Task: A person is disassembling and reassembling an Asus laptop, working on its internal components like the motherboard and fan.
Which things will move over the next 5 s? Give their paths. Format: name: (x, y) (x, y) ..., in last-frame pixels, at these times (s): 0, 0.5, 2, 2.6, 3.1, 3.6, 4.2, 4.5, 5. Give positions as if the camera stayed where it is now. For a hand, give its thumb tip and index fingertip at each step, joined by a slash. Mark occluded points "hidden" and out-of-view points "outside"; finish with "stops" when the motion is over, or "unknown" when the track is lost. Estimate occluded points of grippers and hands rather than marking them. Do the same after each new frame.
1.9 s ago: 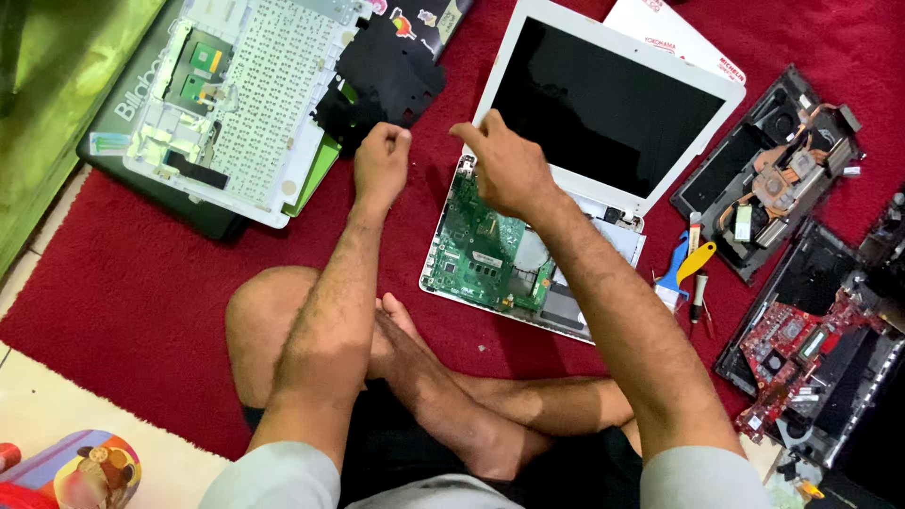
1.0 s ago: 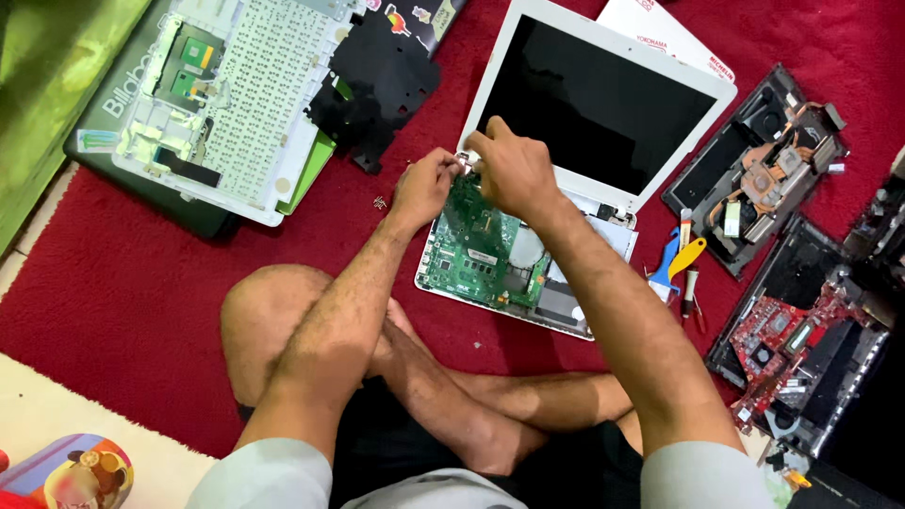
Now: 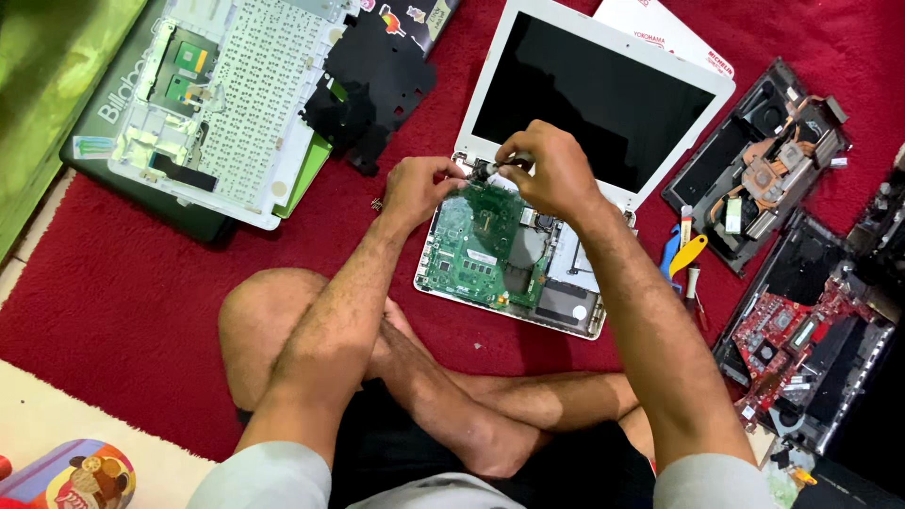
black and silver precision screwdriver: (503, 165) (481, 163) (472, 160) (473, 160) (502, 139) (491, 183) stops
left hand: (463, 183)/(465, 175) (468, 197)/(475, 160) (460, 193)/(466, 161) (460, 192)/(463, 163) (459, 190)/(467, 159) (461, 182)/(471, 171) (459, 189)/(475, 178) (463, 187)/(470, 180) (460, 188)/(469, 182)
right hand: (501, 170)/(502, 159) (487, 161)/(489, 156) (478, 164)/(477, 140) (480, 164)/(463, 130) (476, 151)/(487, 137) (479, 187)/(480, 183) stops

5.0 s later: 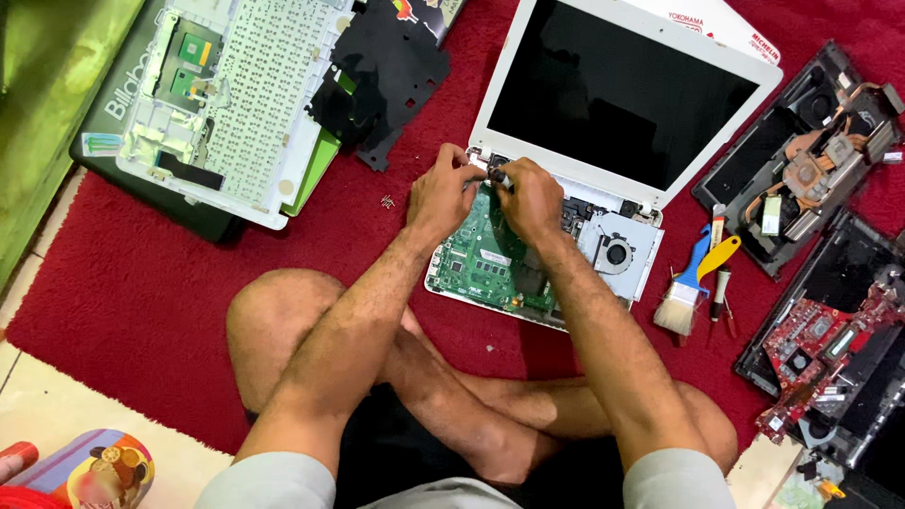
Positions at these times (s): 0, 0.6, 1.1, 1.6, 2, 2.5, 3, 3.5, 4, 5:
small laptop cooling fan: (615, 254) (615, 254) (615, 254) (615, 254) (615, 254) (615, 259) (614, 264) (577, 263) (550, 247) (551, 246)
black and silver precision screwdriver: (502, 178) (502, 178) (505, 177) (502, 191) (498, 190) (601, 254) (629, 264) (599, 259) (570, 253) (631, 264)
left hand: (475, 187)/(485, 182) (475, 188)/(486, 184) (474, 189)/(485, 185) (475, 188)/(486, 187) (474, 192)/(486, 190) (481, 198)/(494, 190) (481, 194)/(495, 184) (509, 210)/(518, 200) (519, 224)/(521, 216) (547, 274)/(562, 256)
right hand: (498, 185)/(496, 176) (495, 187)/(496, 179) (496, 186)/(502, 176) (499, 201)/(495, 184) (497, 202)/(491, 187) (588, 271)/(590, 241) (600, 286)/(626, 236) (570, 288)/(587, 249) (545, 275)/(557, 232) (611, 265)/(653, 256)

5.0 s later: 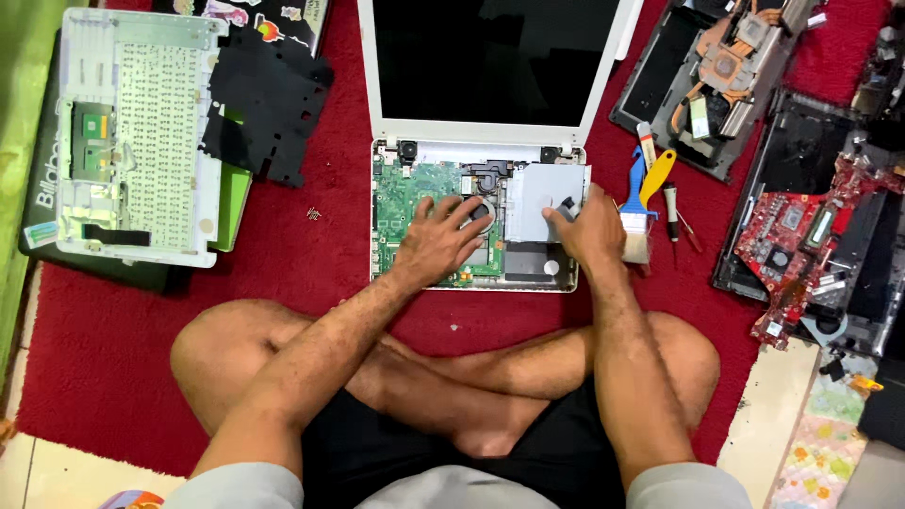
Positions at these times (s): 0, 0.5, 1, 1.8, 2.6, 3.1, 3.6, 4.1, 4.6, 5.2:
black and silver precision screwdriver: (568, 208) (570, 203) (602, 192) (584, 201) (492, 203) (469, 188) (392, 173) (385, 163) (365, 166) (367, 175)
left hand: (481, 241)/(490, 218) (478, 240)/(488, 222) (316, 167)/(324, 157) (328, 140)/(318, 154) (411, 195)/(408, 185) (403, 196)/(402, 187) (345, 185)/(366, 168) (347, 206)/(375, 180) (350, 197)/(372, 176) (301, 167)/(305, 162)
right hand: (547, 215)/(589, 193) (542, 215)/(580, 197) (582, 189)/(574, 175) (586, 186)/(573, 187) (484, 201)/(494, 192) (461, 183)/(469, 173) (386, 173)/(387, 166) (379, 167)/(377, 162) (373, 177)/(362, 165) (360, 173)/(357, 153)

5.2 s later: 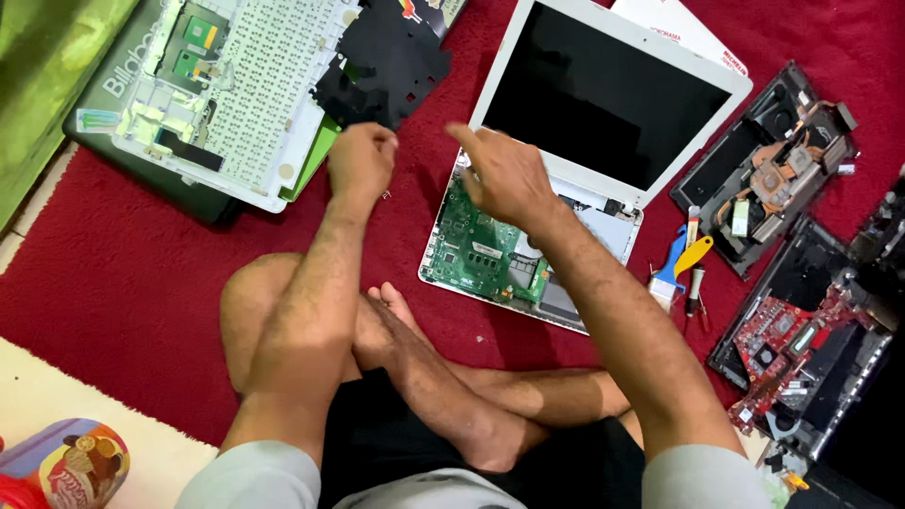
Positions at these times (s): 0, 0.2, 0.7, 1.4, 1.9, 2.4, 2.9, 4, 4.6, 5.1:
black and silver precision screwdriver: (468, 171) (470, 170) (472, 171) (468, 163) (465, 164) (465, 162) (469, 166) (533, 188) (538, 217) (554, 258)
left hand: (390, 139)/(393, 136) (409, 162)/(407, 161) (413, 156)/(412, 151) (443, 145)/(434, 157) (448, 164)/(448, 166) (453, 167)/(454, 163) (454, 168)/(455, 164) (472, 183)/(477, 175) (486, 209)/(491, 203) (497, 261)/(511, 231)
right hand: (463, 167)/(466, 148) (466, 167)/(468, 151) (463, 174)/(460, 148) (472, 177)/(455, 133) (462, 169)/(469, 148) (470, 171)/(470, 162) (476, 177)/(467, 154) (525, 188)/(533, 182) (546, 221)/(544, 207) (551, 254)/(555, 251)

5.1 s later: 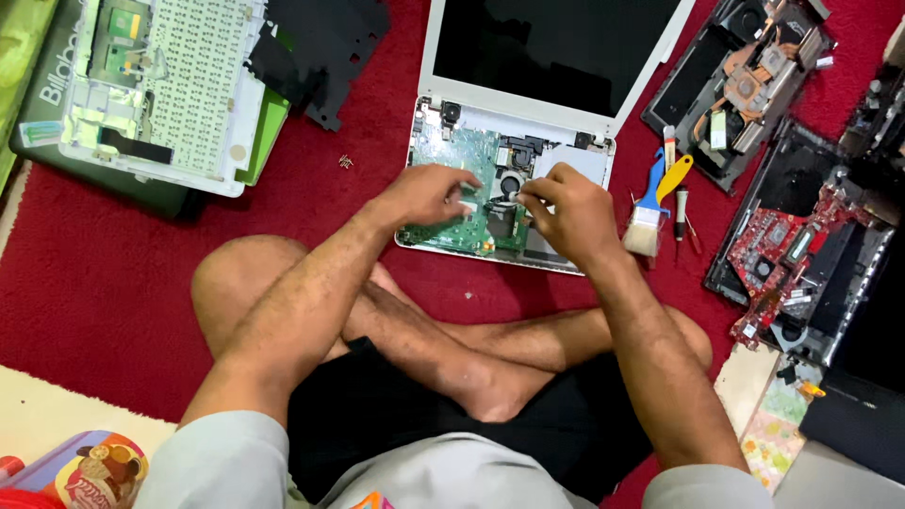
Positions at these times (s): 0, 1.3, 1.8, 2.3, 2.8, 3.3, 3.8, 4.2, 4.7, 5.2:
black and silver precision screwdriver: (523, 198) (497, 199) (503, 199) (502, 197) (498, 196) hidden hidden hidden hidden (551, 194)
left hand: (470, 214)/(480, 181) (403, 123)/(415, 117) (362, 134)/(360, 125) (358, 128)/(361, 133) (349, 99)/(363, 114) (449, 140)/(450, 140) (470, 183)/(468, 183) (472, 184)/(466, 191) (469, 193)/(464, 194) (483, 193)/(484, 186)
right hand: (520, 195)/(523, 191) (498, 198)/(502, 196) (499, 203)/(504, 189) (511, 203)/(490, 183) (492, 206)/(496, 182) (489, 204)/(489, 202) (497, 202)/(480, 179) (496, 203)/(495, 194) (501, 209)/(488, 178) (542, 198)/(539, 186)

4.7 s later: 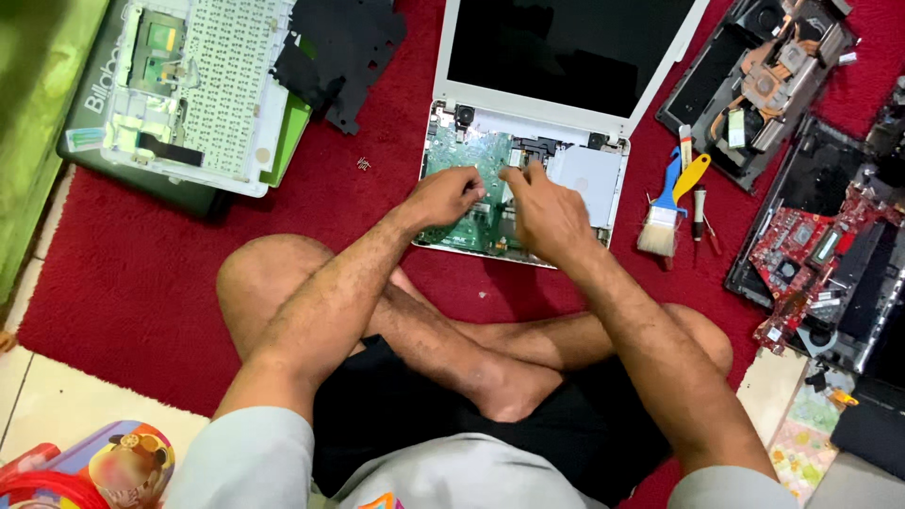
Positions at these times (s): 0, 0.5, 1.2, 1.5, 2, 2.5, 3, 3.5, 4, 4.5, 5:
black and silver precision screwdriver: hidden (562, 193) (561, 187) (553, 159) (547, 153) (539, 159) (532, 157) (539, 156) (539, 150) (532, 149) (531, 147)
left hand: (481, 195)/(477, 196) (495, 194)/(497, 188) (497, 194)/(496, 170) (490, 205)/(496, 169) (497, 187)/(507, 159) (501, 185)/(512, 169) (500, 184)/(512, 169) (489, 148)/(496, 128) (373, 137)/(380, 133) (378, 137)/(369, 138) (405, 96)/(399, 115)
right hand: (513, 208)/(500, 178) (553, 197)/(550, 185) (557, 183)/(555, 174) (558, 154)/(557, 155) (552, 151)/(556, 154) (543, 156)/(550, 165) (539, 157)/(543, 165) (539, 157)/(538, 146) (550, 160)/(534, 126) (542, 154)/(539, 140) (529, 144)/(532, 138)

